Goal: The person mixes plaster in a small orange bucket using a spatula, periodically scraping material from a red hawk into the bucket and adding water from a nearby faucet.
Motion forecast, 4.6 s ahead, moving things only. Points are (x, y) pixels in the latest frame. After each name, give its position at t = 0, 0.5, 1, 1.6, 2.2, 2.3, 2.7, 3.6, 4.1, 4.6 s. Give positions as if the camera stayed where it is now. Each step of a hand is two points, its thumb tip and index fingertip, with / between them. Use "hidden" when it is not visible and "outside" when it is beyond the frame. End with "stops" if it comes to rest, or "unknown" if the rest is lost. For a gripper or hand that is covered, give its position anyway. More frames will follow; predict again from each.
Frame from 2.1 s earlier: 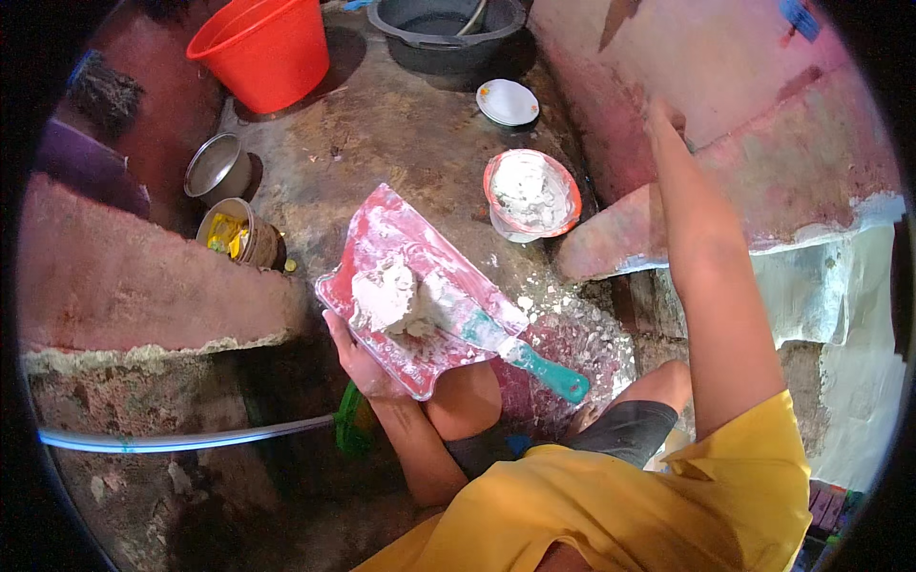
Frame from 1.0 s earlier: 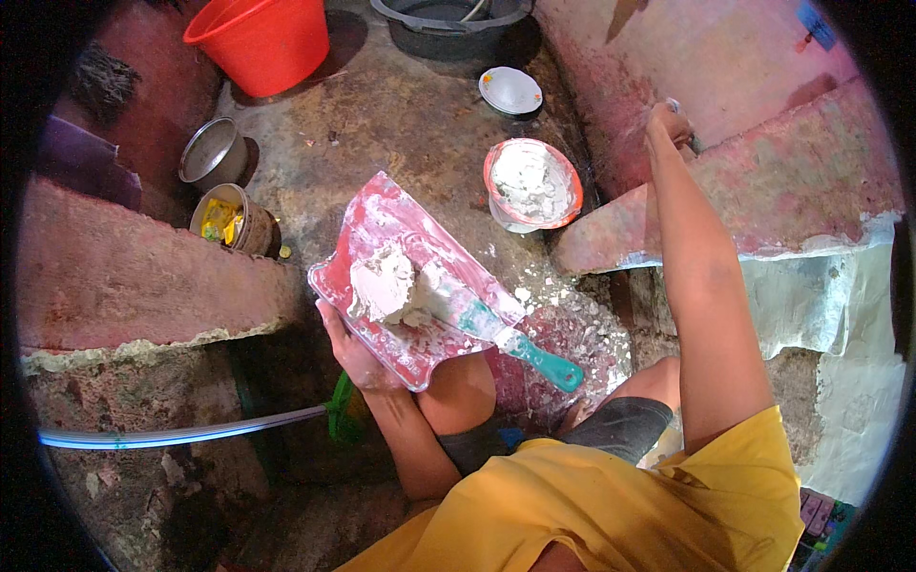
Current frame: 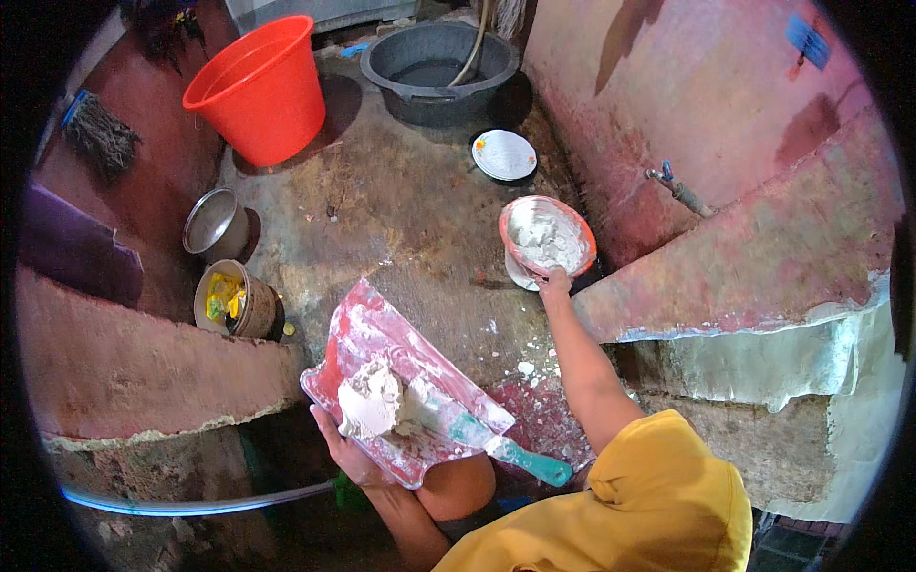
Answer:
right hand: (554, 263)/(558, 262) (552, 256)/(546, 249) (637, 128)/(643, 117) (671, 165)/(673, 172) (664, 160)/(672, 175) (665, 163)/(673, 177) (666, 161)/(674, 176) (664, 160)/(671, 167) (662, 158)/(666, 164) (513, 242)/(514, 249)

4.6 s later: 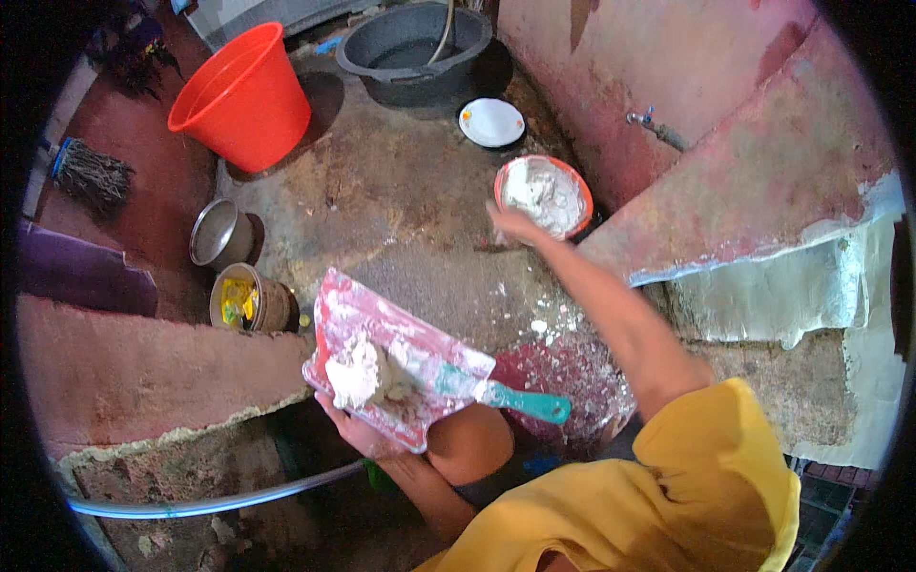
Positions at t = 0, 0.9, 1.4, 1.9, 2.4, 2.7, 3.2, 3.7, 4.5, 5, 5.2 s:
red plastic plaster hawk: (384, 357) (370, 368) (398, 357) (407, 323) (425, 328) (433, 321) (412, 333) (433, 328) (535, 417) (545, 416) (544, 423)
teal-handled spatula: (481, 390) (481, 390) (481, 390) (481, 390) (481, 390) (481, 390) (481, 390) (481, 390) (583, 443) (569, 451) (577, 436)
small orange plaster bucket: (544, 199) (503, 289) (564, 397) stops
left hand: (318, 402)/(340, 358) (316, 413)/(320, 379) (322, 398)/(341, 352) (330, 361)/(354, 309) (344, 358)/(373, 314) (346, 354)/(374, 310) (334, 369)/(360, 323) (348, 350)/(376, 309) (518, 410)/(533, 407) (550, 433)/(555, 427) (548, 441)/(540, 431)
right hand: (494, 207)/(498, 214) (544, 308)/(538, 301) (602, 391)/(598, 377) (564, 93)/(575, 85) (615, 87)/(624, 86) (620, 101)/(624, 98) (599, 98)/(606, 94) (533, 107)/(553, 100) (611, 462)/(614, 449) (593, 470)/(595, 455) (589, 447)/(594, 437)

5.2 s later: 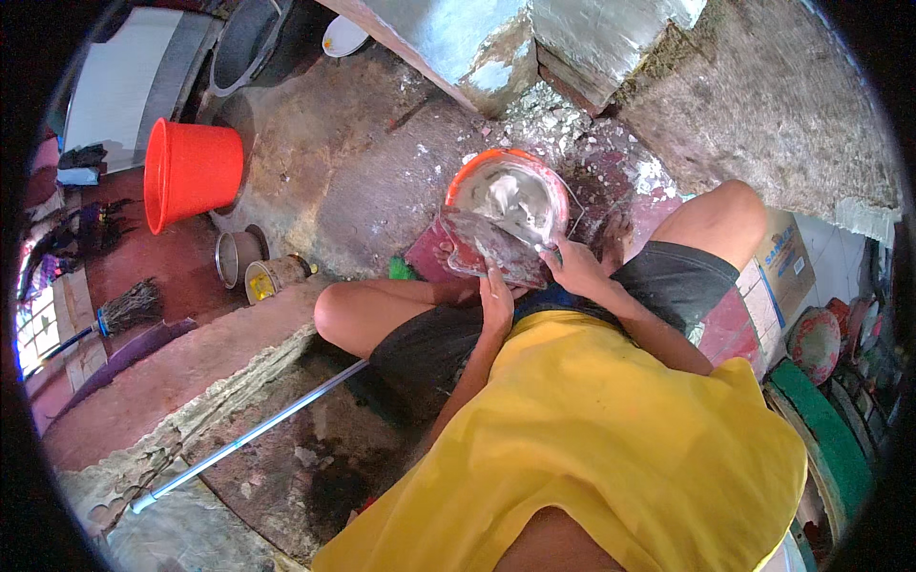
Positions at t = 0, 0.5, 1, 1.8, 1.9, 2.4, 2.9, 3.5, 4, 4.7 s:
red plastic plaster hawk: (487, 247) (388, 211) (417, 202) (468, 182) stops
teal-handled spatula: (544, 249) (537, 192) (507, 190) (555, 219) (564, 234) (552, 198) (560, 233) (570, 224) (587, 224) (565, 235)
left hand: (491, 264)/(495, 257) (366, 244)/(381, 226) (417, 235)/(429, 215) (456, 214)/(474, 199) (455, 214)/(473, 200) unknown
right hand: (546, 257)/(554, 244) (559, 209)/(555, 189) (522, 198)/(525, 191) (567, 239)/(572, 230) (574, 255)/(578, 243) (573, 217)/(572, 203) (585, 250)/(582, 236) (590, 238)/(594, 235) (594, 246)/(600, 252) (570, 244)/(584, 245)

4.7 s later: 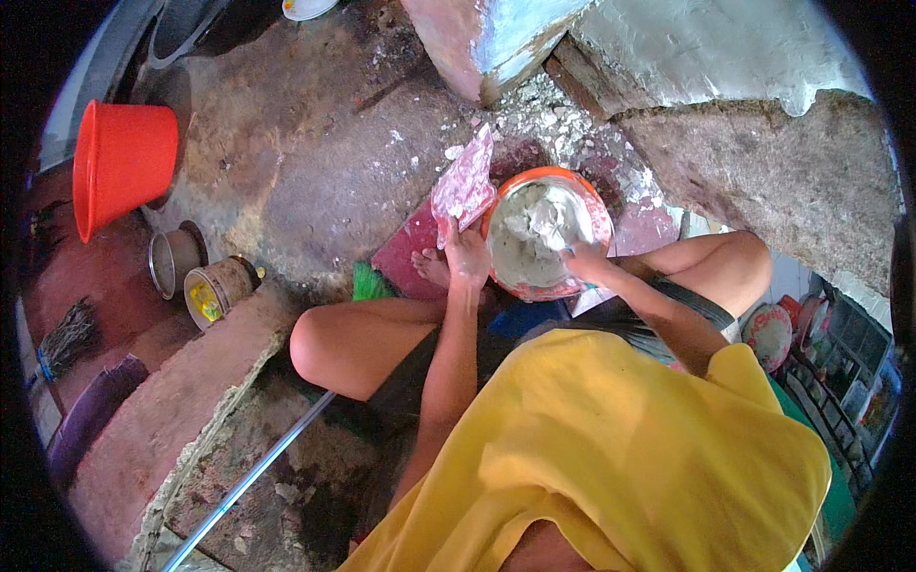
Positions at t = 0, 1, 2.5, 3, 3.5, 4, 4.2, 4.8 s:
teal-handled spatula: (561, 247) (559, 245) (576, 248) (531, 236) (560, 221) (557, 238) (546, 234) (537, 220)
right hand: (561, 254)/(572, 254) (567, 258)/(579, 260) (579, 256)/(590, 256) (544, 248)/(550, 246) (564, 225)/(582, 226) (557, 250)/(574, 248) (546, 244)/(562, 241) (541, 234)/(553, 229)

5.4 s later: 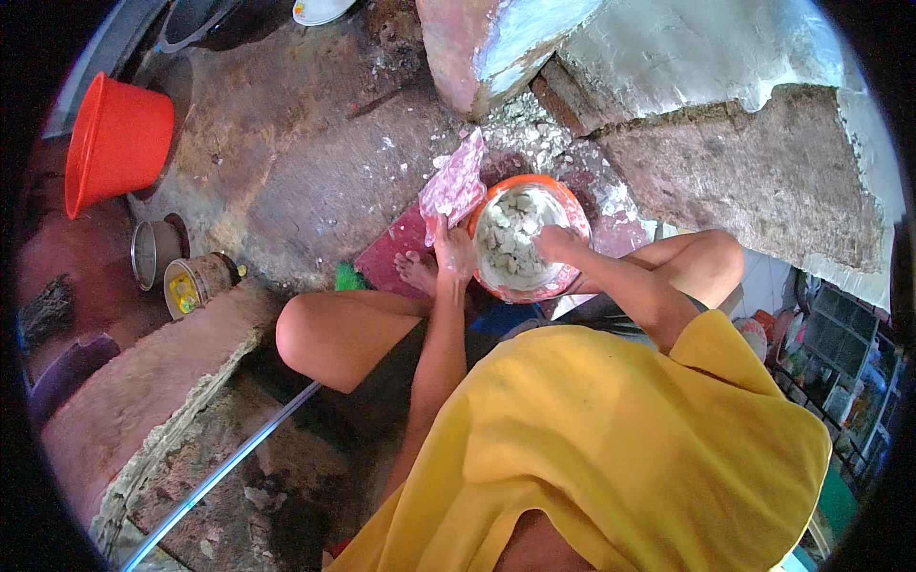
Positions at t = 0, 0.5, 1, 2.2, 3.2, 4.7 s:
teal-handled spatula: (534, 235) (548, 207) (551, 254) (537, 238) (531, 267) (528, 253)
right hand: (532, 245)/(549, 246) (556, 216)/(564, 217) (548, 252)/(562, 254) (549, 242)/(545, 254) (529, 257)/(536, 270) (529, 253)/(534, 266)

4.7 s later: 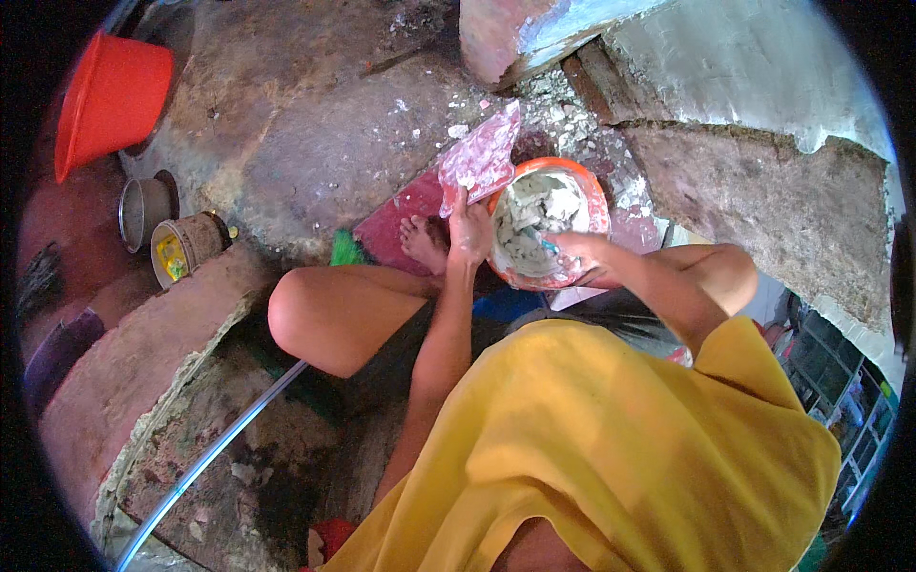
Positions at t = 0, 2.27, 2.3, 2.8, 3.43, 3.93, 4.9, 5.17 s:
teal-handled spatula: (538, 237) (562, 202) (555, 195) (539, 213) (566, 196) (566, 237) (583, 214) (582, 231)
right hand: (539, 238)/(542, 251) (564, 211)/(581, 213) (560, 206)/(575, 206) (547, 227)/(548, 228) (562, 190)/(573, 195) (567, 258)/(568, 260) (594, 220)/(597, 216) (580, 248)/(590, 252)

